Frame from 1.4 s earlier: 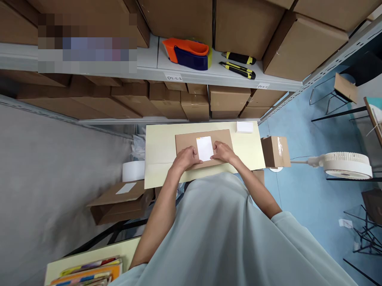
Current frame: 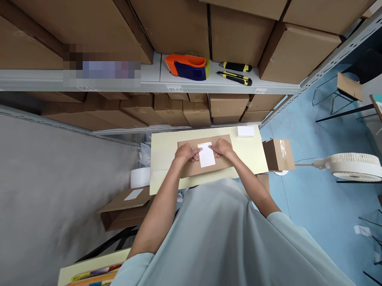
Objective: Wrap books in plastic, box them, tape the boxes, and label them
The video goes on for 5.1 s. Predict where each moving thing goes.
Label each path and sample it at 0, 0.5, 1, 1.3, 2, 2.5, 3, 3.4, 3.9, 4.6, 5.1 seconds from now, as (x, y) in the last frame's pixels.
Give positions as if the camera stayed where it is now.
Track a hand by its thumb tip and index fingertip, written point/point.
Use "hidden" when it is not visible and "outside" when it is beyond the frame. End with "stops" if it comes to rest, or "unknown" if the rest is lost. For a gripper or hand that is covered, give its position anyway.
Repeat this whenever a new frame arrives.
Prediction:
taped cardboard box: (205, 156) (205, 156) (205, 156) (205, 156) (206, 155) (206, 165) (210, 165) (208, 163) (208, 159) (210, 162) (246, 187)
left hand: (204, 150)/(197, 158) (207, 152)/(198, 158) (201, 167)/(198, 161) (205, 158)/(199, 158) (187, 179)/(181, 167) (177, 173)/(174, 161) (172, 177)/(176, 170) (183, 194)/(181, 181) (180, 176)/(179, 169) (184, 186)/(176, 169) (236, 202)/(237, 189)
right hand: (208, 148)/(215, 155) (207, 151)/(215, 156) (211, 163)/(213, 156) (206, 144)/(213, 153) (224, 170)/(229, 159) (227, 166)/(232, 156) unknown

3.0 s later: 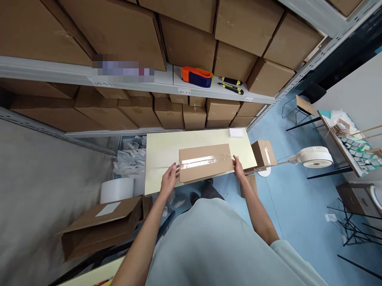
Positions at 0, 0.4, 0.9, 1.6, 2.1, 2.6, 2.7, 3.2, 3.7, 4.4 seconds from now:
taped cardboard box: (206, 162) (204, 160) (203, 158) (205, 161) (239, 183) (250, 208) (250, 207) (248, 189) stops
left hand: (177, 167)/(177, 163) (188, 181)/(184, 172) (184, 167)/(181, 162) (189, 174)/(179, 161) (236, 183)/(235, 175) (259, 192)/(261, 188) (260, 190)/(262, 186) (260, 177)/(260, 176) (247, 170)/(243, 173) (191, 205)/(190, 211)

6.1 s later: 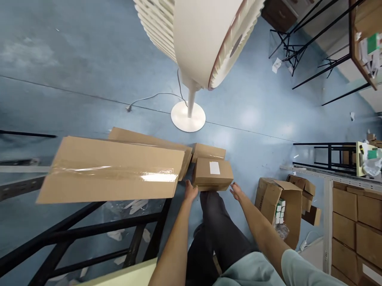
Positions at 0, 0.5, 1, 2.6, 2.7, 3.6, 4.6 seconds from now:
taped cardboard box: (213, 173) (216, 172) (214, 157) hidden hidden hidden (215, 171)
left hand: (198, 185)/(190, 177) (204, 175)/(198, 166) (208, 164)/(204, 155) unknown
right hand: (229, 180)/(229, 179) (235, 173)/(233, 170) (227, 160)/(226, 157) unknown

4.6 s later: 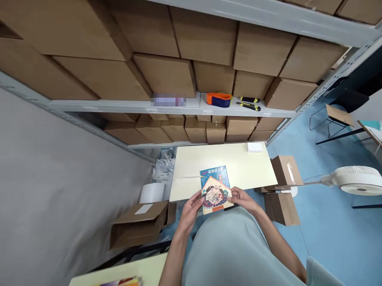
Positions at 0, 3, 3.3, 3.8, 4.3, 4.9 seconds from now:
blue illustrated hardcover book: (216, 189) (227, 161) (229, 159) (237, 161) (238, 157) (236, 162)
left hand: (204, 198)/(204, 191) (221, 166)/(219, 163) (217, 165)/(217, 162) (237, 170)/(234, 164) (231, 169)/(227, 162) (236, 171)/(233, 167)
right hand: (228, 199)/(231, 196) (238, 161)/(236, 159) (247, 157)/(245, 157) (241, 162)/(241, 158) (252, 156)/(250, 154) (245, 163)/(243, 159)

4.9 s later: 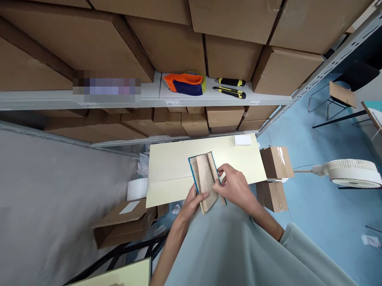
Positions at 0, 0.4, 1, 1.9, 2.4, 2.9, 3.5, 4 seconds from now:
blue illustrated hardcover book: (207, 181) (206, 178) (210, 170) (208, 179) (211, 168) (226, 161) (210, 167) (199, 175)
left hand: (207, 192)/(208, 179) (196, 193)/(201, 179) (207, 189)/(198, 168) (191, 182)/(188, 180) (205, 178)/(204, 167) (230, 181)/(225, 187) (199, 173)/(195, 165) unknown
right hand: (219, 182)/(217, 174) (228, 175)/(226, 169) (214, 178)/(217, 167) (219, 176)/(217, 172) (217, 162)/(211, 164) (220, 158)/(210, 163) (224, 161)/(224, 155) (222, 158)/(216, 163)

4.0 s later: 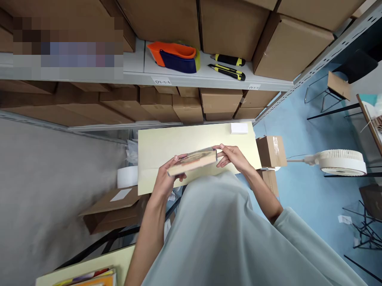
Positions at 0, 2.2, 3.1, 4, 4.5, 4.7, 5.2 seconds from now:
blue illustrated hardcover book: (192, 163) (159, 149) stops
translucent plastic wrap sheet: (153, 164) (163, 166) (161, 174) (207, 159) (203, 161) (200, 163) (192, 164)
right hand: (218, 144)/(212, 150) (190, 165)/(191, 156) (194, 162)/(193, 162) (256, 154)/(253, 153) (244, 156)/(247, 151) (242, 156)/(245, 153) (242, 157)/(242, 157)

